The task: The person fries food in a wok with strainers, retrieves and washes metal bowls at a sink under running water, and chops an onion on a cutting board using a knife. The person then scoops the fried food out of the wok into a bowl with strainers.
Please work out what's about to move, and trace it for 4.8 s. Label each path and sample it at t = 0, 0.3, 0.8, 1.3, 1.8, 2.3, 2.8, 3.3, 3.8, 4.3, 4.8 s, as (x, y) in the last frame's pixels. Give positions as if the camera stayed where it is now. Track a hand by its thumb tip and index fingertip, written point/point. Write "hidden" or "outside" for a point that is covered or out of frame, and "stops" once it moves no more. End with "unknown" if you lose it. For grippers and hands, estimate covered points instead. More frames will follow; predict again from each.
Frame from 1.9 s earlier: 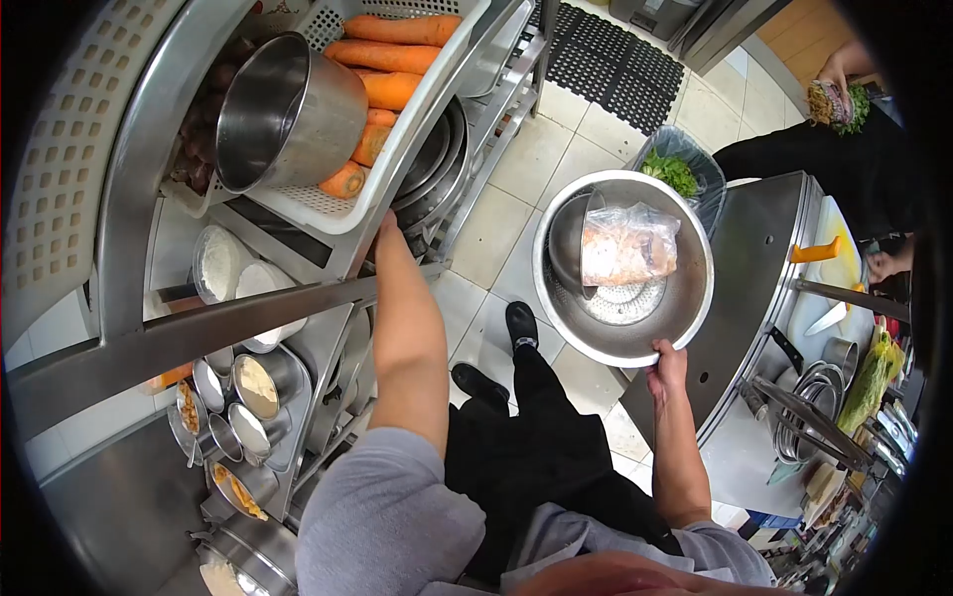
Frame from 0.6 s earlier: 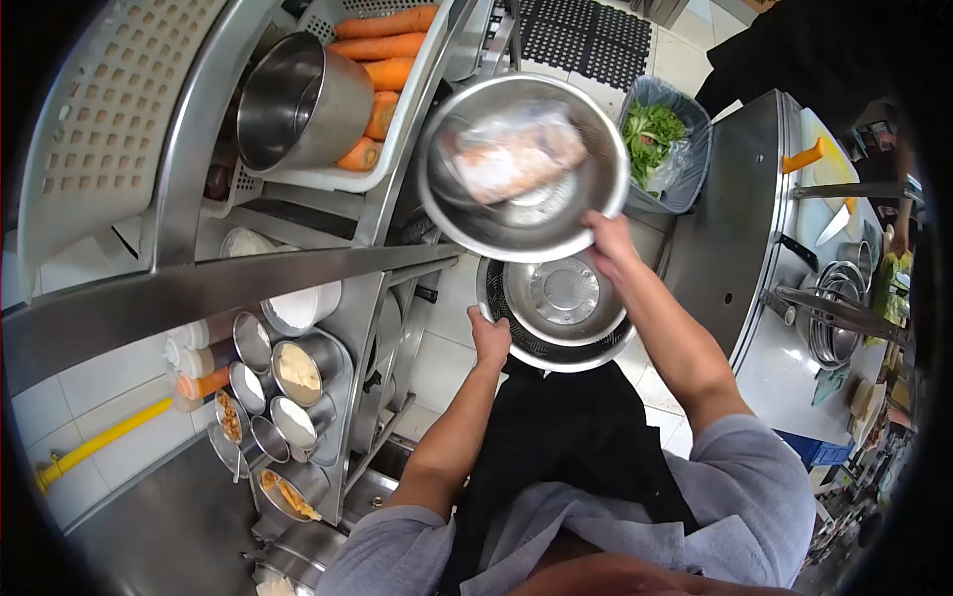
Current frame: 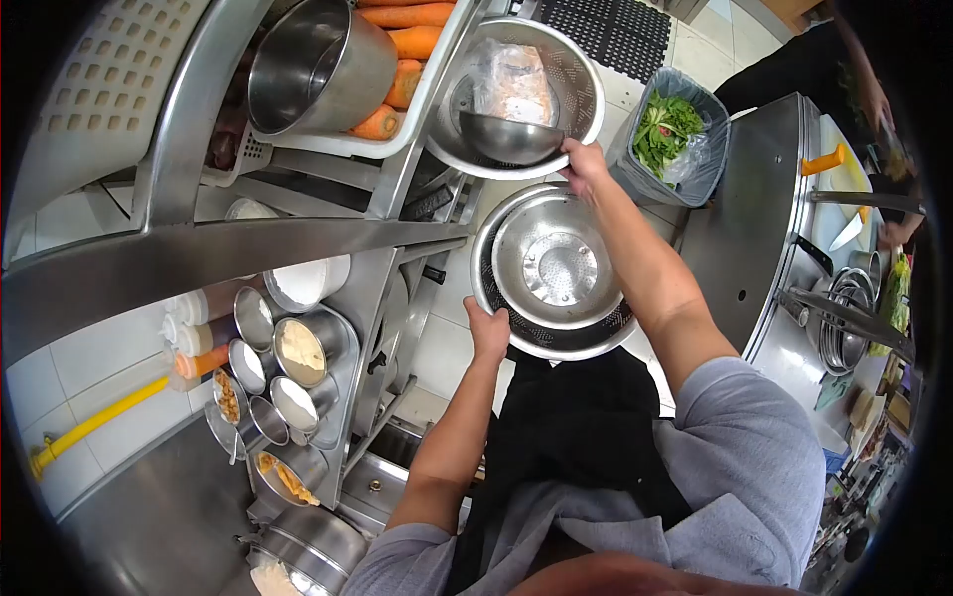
large steel colander: (514, 98) (476, 111) (440, 132) (440, 132) (440, 132) (440, 132) (440, 132) (440, 132) (440, 132) (447, 112) (453, 114)
plastic bag of meat: (509, 83) (465, 100) hidden hidden hidden hidden hidden hidden hidden hidden hidden
small steel bowl: (509, 139) (458, 155) hidden hidden hidden hidden hidden hidden hidden hidden hidden
large perforated steel colander: (557, 276) (560, 275) (543, 262) (528, 270) (540, 315) (540, 310) (683, 387) (770, 418) (773, 407) stops
medium steel bowl: (560, 259) (559, 265) (544, 246) (547, 242) (445, 117) (433, 130) (433, 130) (433, 130) (433, 130) (443, 117) (452, 104)
left hand: (501, 310)/(486, 297) (507, 312)/(493, 298) (497, 302)/(482, 285) (480, 302)/(457, 290) (488, 344)/(473, 329) (474, 320)/(467, 300) (601, 407)/(619, 369) (720, 402)/(720, 370) (455, 227)/(438, 209) (474, 270)/(463, 243) (492, 292)/(493, 275)
right hand: (561, 145)/(560, 138) (504, 141)/(513, 123) (504, 156)/(505, 149) (594, 222)/(591, 213) (464, 126)/(469, 118) (666, 374)/(658, 356) (703, 490)/(711, 452) (754, 477)/(752, 456) (604, 346)/(599, 352) (413, 165)/(427, 154) (423, 140)/(423, 145)

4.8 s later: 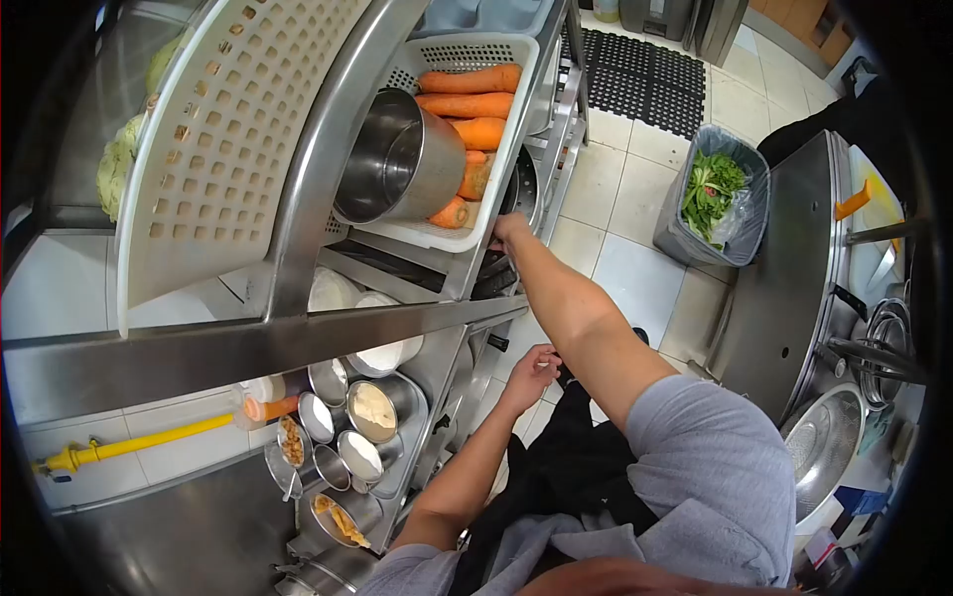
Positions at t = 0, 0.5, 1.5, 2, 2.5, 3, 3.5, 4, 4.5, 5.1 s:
large steel colander: (515, 194) (540, 202) (692, 316) (699, 335) (728, 304) (696, 312) (680, 307) (708, 278) (708, 295) (772, 306)
plastic bag of meat: hidden hidden (678, 291) (694, 305) (713, 270) (686, 294) (708, 262) (485, 17) (470, 33) (638, 231)
small steel bowl: hidden hidden (625, 312) (643, 315) (661, 263) (624, 307) (646, 336) (700, 303) (696, 313) (737, 265)
medium steel bowl: (515, 189) (524, 176) (647, 206) (609, 122) (471, 31) (484, 28) (484, 28) (484, 28) (479, 32) (658, 231)
left hand: (552, 365)/(554, 349) (553, 361)/(552, 342) (573, 196)/(571, 188) (476, 162)/(484, 144) (473, 88)/(485, 95) (692, 302)/(671, 255) (703, 227)/(694, 209) (433, 34)/(441, 44) (469, 85)/(455, 82) (580, 277)/(576, 241)
right hand: (489, 219)/(489, 223) (568, 222)/(566, 225) (703, 376)/(703, 366) (707, 403)/(708, 390) (727, 377)/(727, 362) (704, 384)/(705, 368) (709, 369)/(707, 356) (732, 357)/(727, 341) (726, 360)/(723, 351) (761, 363)/(758, 356)

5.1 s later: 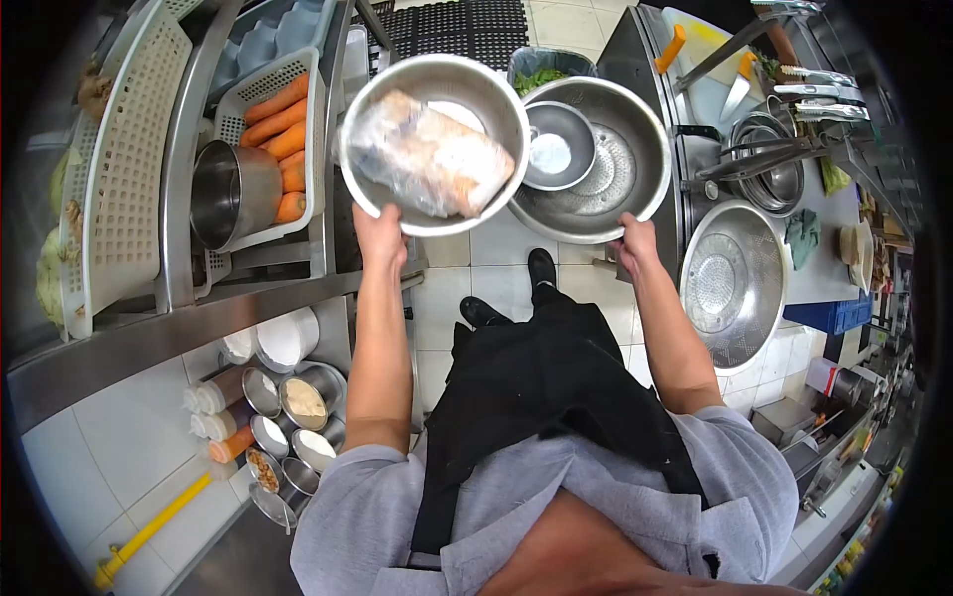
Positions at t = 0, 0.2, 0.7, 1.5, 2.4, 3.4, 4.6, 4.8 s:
large steel colander: (590, 159) (606, 144) (563, 125) (504, 186) (384, 185) (351, 206) hidden hidden
plastic bag of meat: (432, 155) (422, 205) (439, 233) (455, 237) (393, 190) hidden hidden hidden
small steel bowl: (554, 146) (573, 126) (539, 151) (428, 177) (366, 144) hidden hidden hidden
large perforated steel colander: (733, 286) (733, 286) (733, 286) (733, 286) (733, 286) (733, 286) (827, 373) (827, 379)
medium steel bowl: (433, 145) (424, 196) (439, 230) (440, 218) (384, 176) hidden hidden hidden
left hand: (397, 210)/(386, 186) (400, 254)/(383, 235) (410, 270)/(398, 254) (411, 267)/(397, 245) (421, 333)/(411, 317) (484, 258)/(488, 242) (849, 360)/(853, 354) (848, 361)/(850, 361)
right hand: (619, 216)/(616, 212) (643, 210)/(642, 206) (640, 195)/(644, 177) (565, 208)/(563, 192) (436, 187)/(435, 172) (557, 304)/(553, 287) (751, 464)/(754, 456) (731, 469)/(734, 462)

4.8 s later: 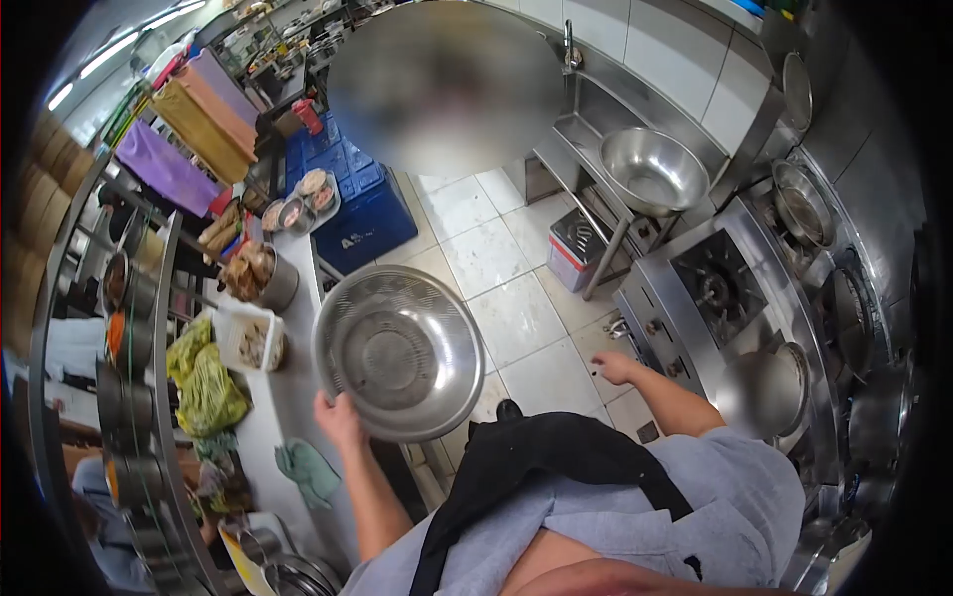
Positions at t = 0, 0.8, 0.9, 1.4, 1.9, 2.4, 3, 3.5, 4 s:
large perforated steel colander: (398, 353) (425, 147) (437, 139) (505, 97) (549, 86) (555, 82) (565, 83) (572, 82) (571, 93)
faucet lever handle: (567, 70) (567, 70) (567, 70) (576, 63) (565, 54) (565, 54) (565, 54) (566, 58) (550, 41)
left hand: (343, 396)/(340, 388) (384, 132)/(383, 129) (392, 125)/(392, 123) (463, 72)/(467, 71) (514, 66)/(519, 65) (519, 65)/(524, 62) (550, 59)/(550, 65) (578, 72)/(573, 80) (560, 63)/(564, 62)
right hand: (603, 372)/(592, 362) (518, 112)/(510, 102) (520, 86)/(517, 77) (572, 57)/(574, 54) (560, 68)/(560, 72) (536, 90)/(534, 93) (557, 57)/(560, 63) (574, 70)/(588, 72) (571, 85)/(580, 87)

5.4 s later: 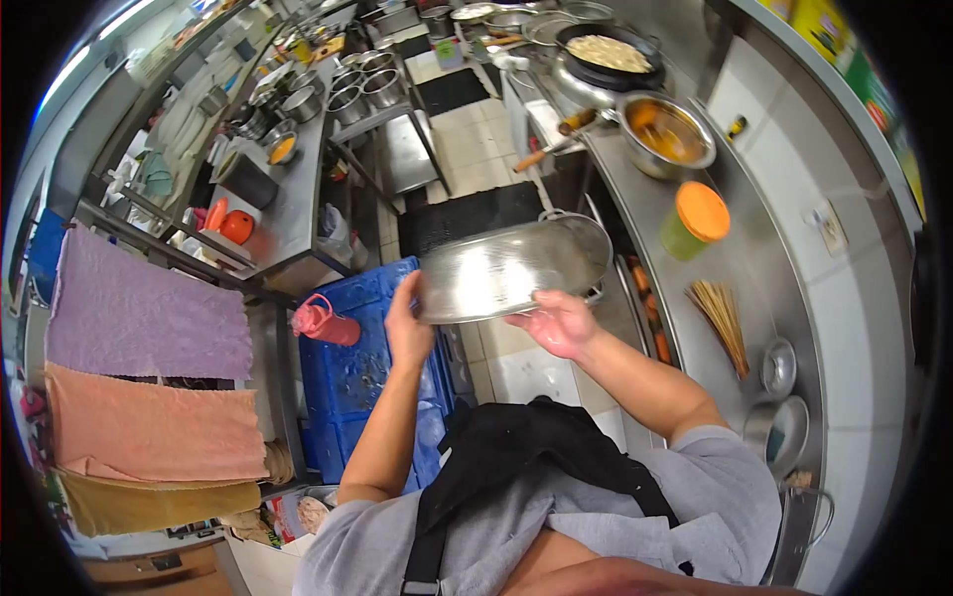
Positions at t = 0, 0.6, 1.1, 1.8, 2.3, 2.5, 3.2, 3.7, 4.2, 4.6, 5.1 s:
large perforated steel colander: (503, 273) (352, 133) (422, 60) outside (439, 9) outside (509, 9) stops
mesh strainer with metal handle: hidden (554, 31) (554, 31) (554, 31) (554, 31) (554, 31) (554, 31) (554, 30) outside (654, 30) (647, 73)
left hand: (435, 305)/(416, 273) (307, 163)/(298, 152) (382, 75)/(382, 63) outside (405, 14)/(406, 6) (391, 10)/(390, 1) (492, 12)/(493, 18) (490, 54)/(493, 59) (487, 23)/(492, 27) (501, 29)/(507, 34) (462, 55)/(464, 61)
right hand: (545, 290)/(525, 281) (492, 185)/(488, 182) (528, 152)/(535, 151) (504, 46)/(508, 46) (484, 14)/(474, 15) (465, 36)/(467, 40) (534, 155)/(545, 163) (513, 93)/(515, 97) (492, 19)/(492, 22) (604, 42)/(616, 29) (638, 58)/(646, 60)

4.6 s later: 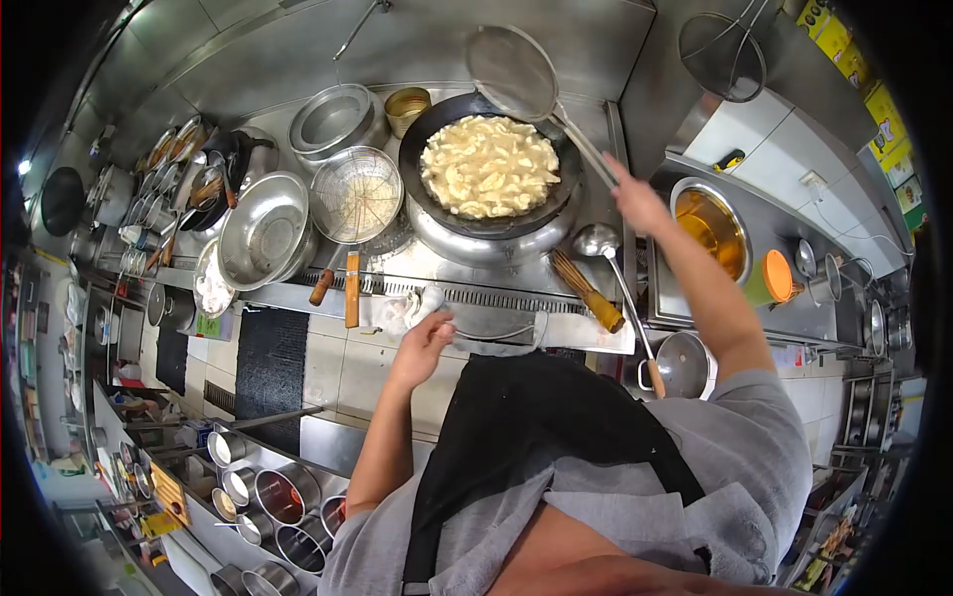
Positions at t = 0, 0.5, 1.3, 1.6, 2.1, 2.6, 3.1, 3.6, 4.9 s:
mesh strainer with metal handle: (512, 73) (533, 138) (496, 89) (520, 102) (541, 156) (508, 153) (545, 107) (538, 97) (370, 172)
wire skimmer with wooden handle: (356, 194) (356, 194) (356, 194) (356, 194) (356, 194) (356, 194) (356, 194) (356, 194) (304, 130)
left hand: (448, 327)/(451, 318) (429, 414)/(429, 409) (408, 402)/(412, 395) (400, 404)/(408, 397) (385, 422)/(392, 415) (397, 406)/(402, 401) (401, 414)/(408, 408) (371, 391)/(366, 382) (310, 290)/(318, 285)
right hand: (621, 196)/(609, 155) (640, 173)/(623, 157) (601, 209)/(588, 171) (584, 238)/(582, 200) (622, 202)/(610, 183) (562, 240)/(556, 225) (592, 236)/(593, 208) (592, 228)/(592, 199) (434, 275)/(424, 240)

